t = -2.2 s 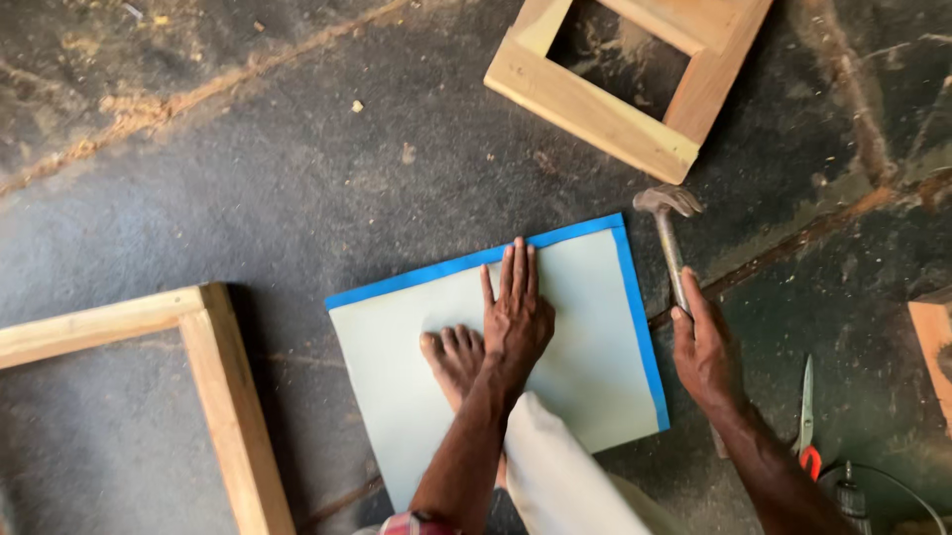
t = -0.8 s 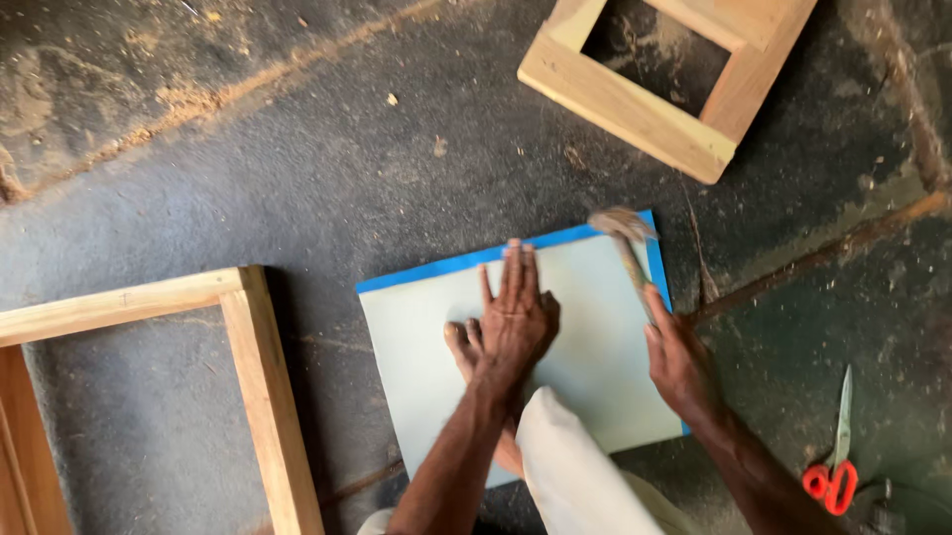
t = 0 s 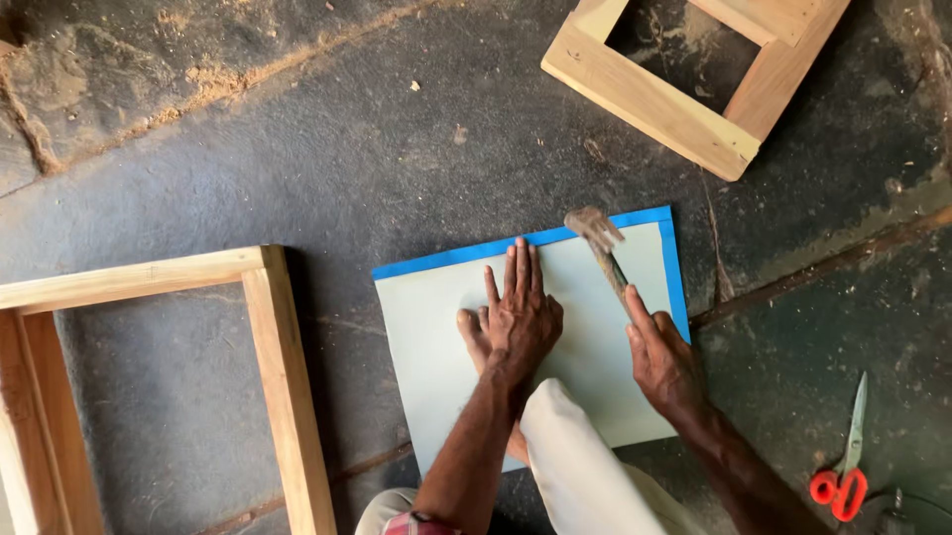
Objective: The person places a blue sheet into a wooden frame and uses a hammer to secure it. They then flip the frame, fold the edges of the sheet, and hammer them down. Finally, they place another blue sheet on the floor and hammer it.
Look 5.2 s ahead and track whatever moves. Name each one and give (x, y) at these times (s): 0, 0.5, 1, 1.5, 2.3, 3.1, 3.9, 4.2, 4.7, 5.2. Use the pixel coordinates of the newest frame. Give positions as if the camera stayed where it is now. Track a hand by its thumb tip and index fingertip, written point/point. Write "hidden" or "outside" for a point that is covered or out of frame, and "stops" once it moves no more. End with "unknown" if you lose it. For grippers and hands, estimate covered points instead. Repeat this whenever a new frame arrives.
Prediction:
claw hammer: (625, 291) (599, 293) (543, 292) (536, 304) (491, 304) (461, 306) (467, 303) (508, 303) (500, 306) (581, 296)
left hand: (550, 305)/(530, 251) (500, 303)/(467, 260) (488, 310)/(455, 267) (477, 315)/(442, 271) (459, 322)/(415, 279) (499, 322)/(469, 281) (450, 327)/(416, 292) (437, 322)/(405, 281) (436, 320)/(405, 276) (515, 294)/(489, 246)
right hand: (629, 329)/(633, 284) (607, 333)/(605, 288) (564, 338)/(553, 298) (556, 342)/(543, 299) (516, 339)/(498, 299) (497, 326)/(463, 296) (498, 329)/(471, 296) (531, 335)/(513, 298) (523, 342)/(508, 303) (591, 326)/(589, 284)

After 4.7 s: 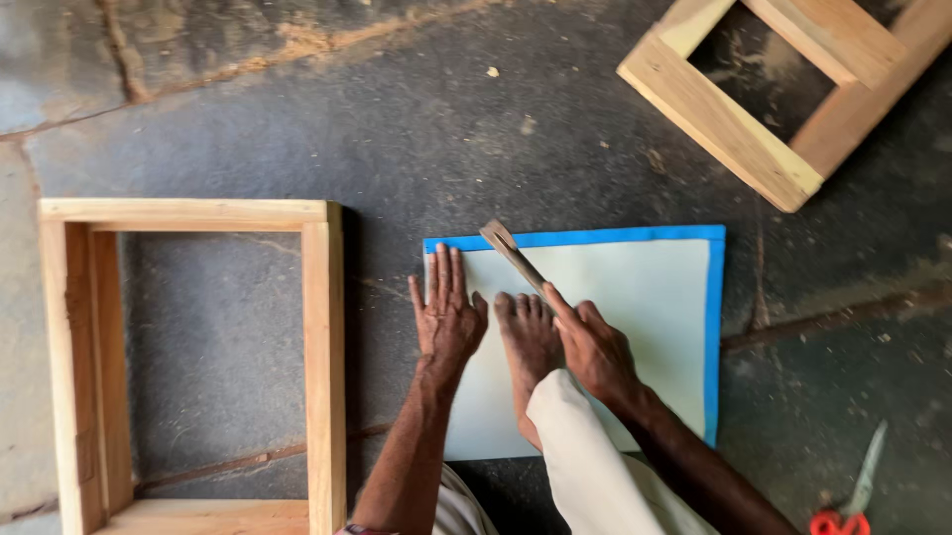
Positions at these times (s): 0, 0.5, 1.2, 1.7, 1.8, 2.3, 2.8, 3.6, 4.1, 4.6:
claw hammer: (544, 290) (631, 292) (716, 282) (713, 277) (732, 278) (732, 279) (739, 271) (780, 275) (807, 360) (825, 397)
left hand: (475, 297)/(452, 250) (556, 284)/(538, 233) (618, 278)/(603, 225) (627, 277)/(617, 223) (627, 276)/(617, 222) (626, 275)/(620, 222) (626, 273)/(621, 220) (577, 222)/(566, 205) (548, 214)/(530, 195) (439, 407)/(401, 375)
right hand: (561, 328)/(554, 288) (630, 324)/(636, 282) (696, 317)/(715, 278) (697, 314)/(711, 271) (709, 318)/(728, 278) (721, 317)/(738, 277) (722, 310)/(741, 270) (753, 302)/(778, 265) (784, 366)/(789, 358) (783, 405)/(825, 375)

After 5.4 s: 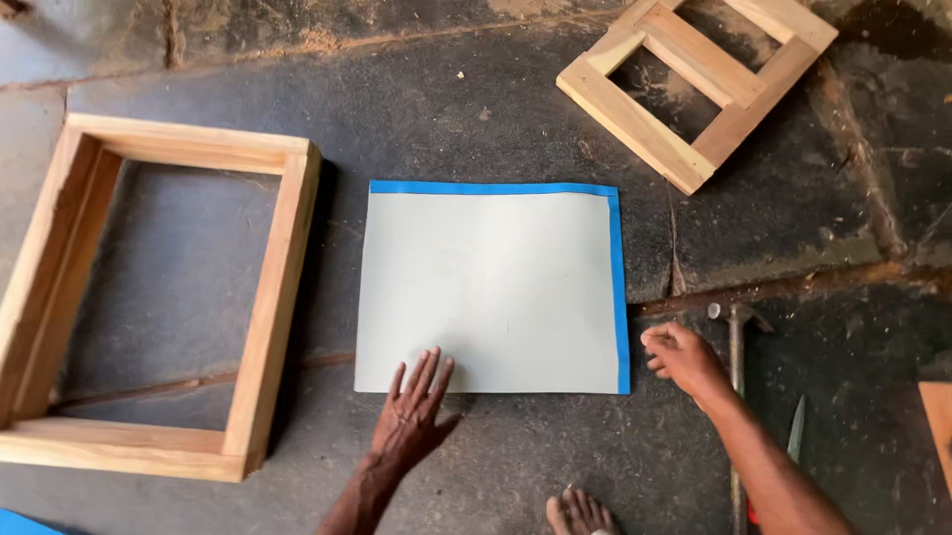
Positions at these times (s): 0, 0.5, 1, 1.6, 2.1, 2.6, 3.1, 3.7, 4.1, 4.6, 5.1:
blue sheet with white back and folded edges: (492, 288) (521, 260) (317, 146) (247, 305) (305, 228) (475, 309) (484, 321) (489, 312) (476, 330) (478, 324) (484, 317)
small wooden frame with crossbar: (701, 62) (701, 62) (721, 38) (711, 98) (544, 273) (548, 176) (548, 176) hidden hidden hidden hidden
left hand: (465, 416)/(450, 355) (483, 397)/(463, 335) (181, 176)/(170, 186) (49, 324)/(89, 326) (135, 294)/(161, 292) (390, 286)/(379, 292) (405, 301)/(392, 307) (501, 404)/(492, 350) (537, 494)/(548, 436) (534, 478)/(546, 422) (457, 358)/(435, 329)
right hand: (647, 341)/(648, 344) (644, 307)/(626, 307) (692, 178)/(704, 163) (635, 216)/(676, 168) (591, 394)/(592, 371) (643, 375)/(643, 361) (600, 378)/(610, 383) (599, 363)/(617, 341) (589, 274)/(616, 229) (591, 280)/(612, 226) (594, 283)/(615, 227)

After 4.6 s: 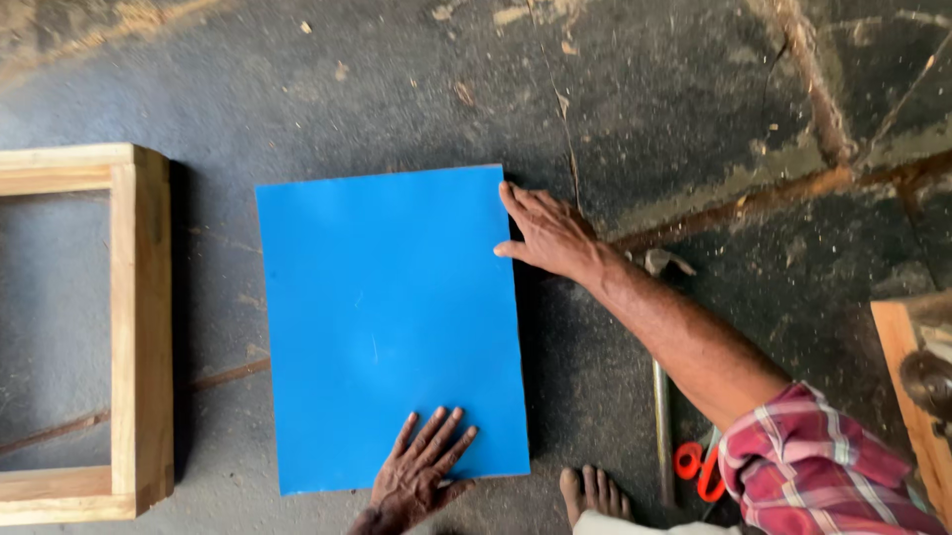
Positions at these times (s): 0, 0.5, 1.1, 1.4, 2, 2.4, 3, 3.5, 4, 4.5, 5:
blue sheet with white back and folded edges: (394, 327) (400, 313) (408, 317) (398, 308) (404, 306) (404, 303) (405, 301) (404, 307) (405, 299) (411, 306) (395, 269)
left hand: (475, 484)/(475, 426) (376, 373)/(345, 348) (303, 337)/(303, 343) (291, 333)/(292, 338) (298, 327)/(297, 333) (297, 327)/(300, 331) (390, 354)/(354, 316) (467, 474)/(471, 406) (472, 463)/(474, 395) (429, 271)/(421, 221) (445, 161)/(426, 118)
right hand: (498, 254)/(510, 184) (503, 256)/(514, 183) (504, 263)/(514, 184) (505, 261)/(512, 189) (510, 269)/(514, 205) (509, 268)/(515, 204) (516, 269)/(520, 203) (515, 270)/(520, 206) (516, 269)/(518, 198) (513, 255)/(515, 182) (504, 238)/(508, 167)

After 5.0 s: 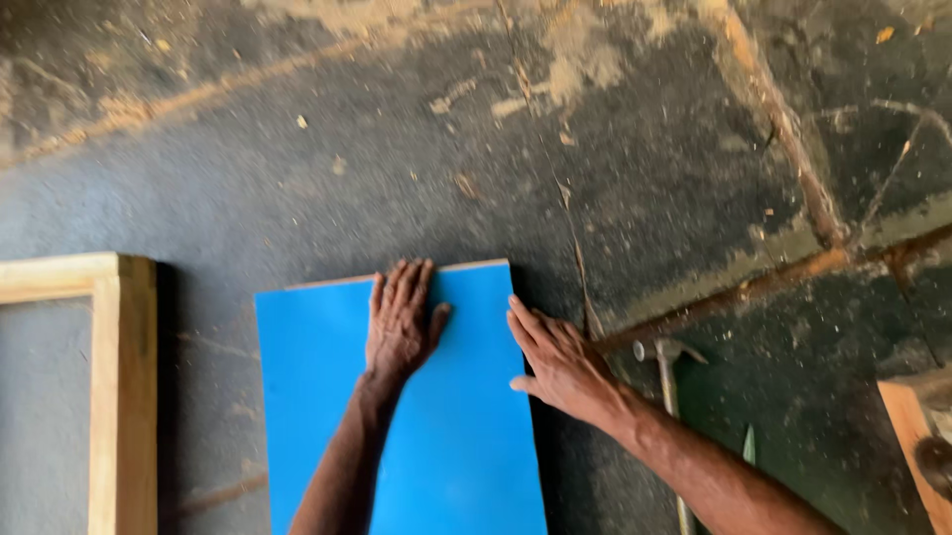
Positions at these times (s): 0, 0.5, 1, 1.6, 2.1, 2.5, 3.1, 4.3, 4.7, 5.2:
blue sheet with white back and folded edges: (399, 424) (398, 421) (399, 414) (423, 438) stops
left hand: (447, 302)/(425, 258) (443, 297)/(423, 254) (458, 312)/(441, 268) (455, 307)/(438, 265) (451, 311)/(437, 269) (441, 309)/(428, 267) (366, 396)/(324, 359) (352, 451)/(303, 422) (362, 437)/(310, 407) (382, 436)/(319, 403)
right hand: (514, 384)/(515, 311) (508, 379)/(509, 305) (522, 398)/(523, 321) (521, 392)/(522, 316) (516, 402)/(520, 324) (506, 397)/(510, 323) (507, 399)/(506, 326) (527, 424)/(522, 349) (521, 420)/(513, 335) (518, 414)/(519, 338)

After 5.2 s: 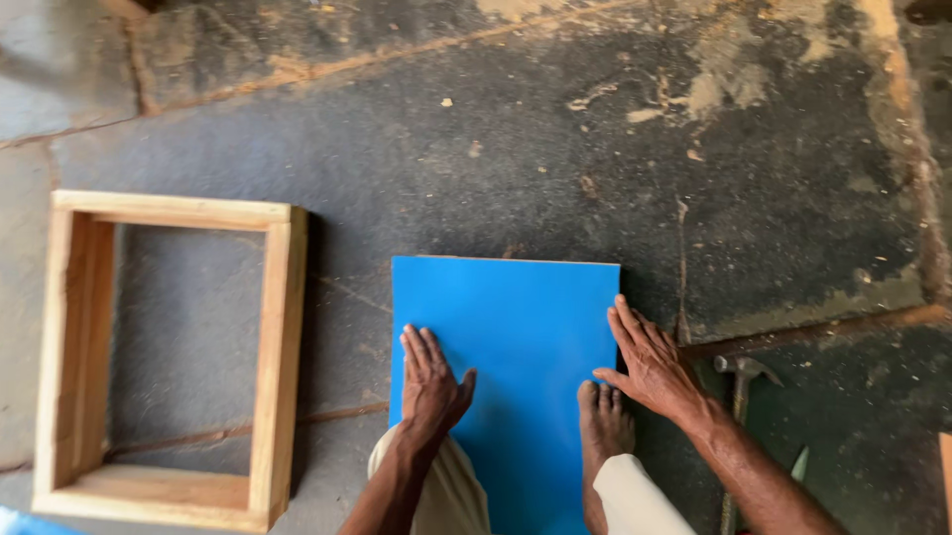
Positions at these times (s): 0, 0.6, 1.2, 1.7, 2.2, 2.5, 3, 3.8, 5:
claw hammer: (739, 409) (727, 420) (478, 251) (437, 231) (421, 242) (397, 316) (325, 528) (342, 478) (310, 292)
left hand: (473, 370)/(423, 331) (476, 339)/(412, 309) (459, 327)/(398, 298) (459, 328)/(401, 301) (460, 327)/(400, 301) (421, 357)/(375, 346) outside outside (439, 276)/(396, 258)
right hand: (600, 376)/(613, 309) (559, 397)/(592, 375) (503, 277)/(452, 242) (438, 237)/(379, 230) (422, 244)/(364, 243) (405, 331)/(358, 330) outside (325, 492)/(300, 521) (286, 300)/(246, 321)

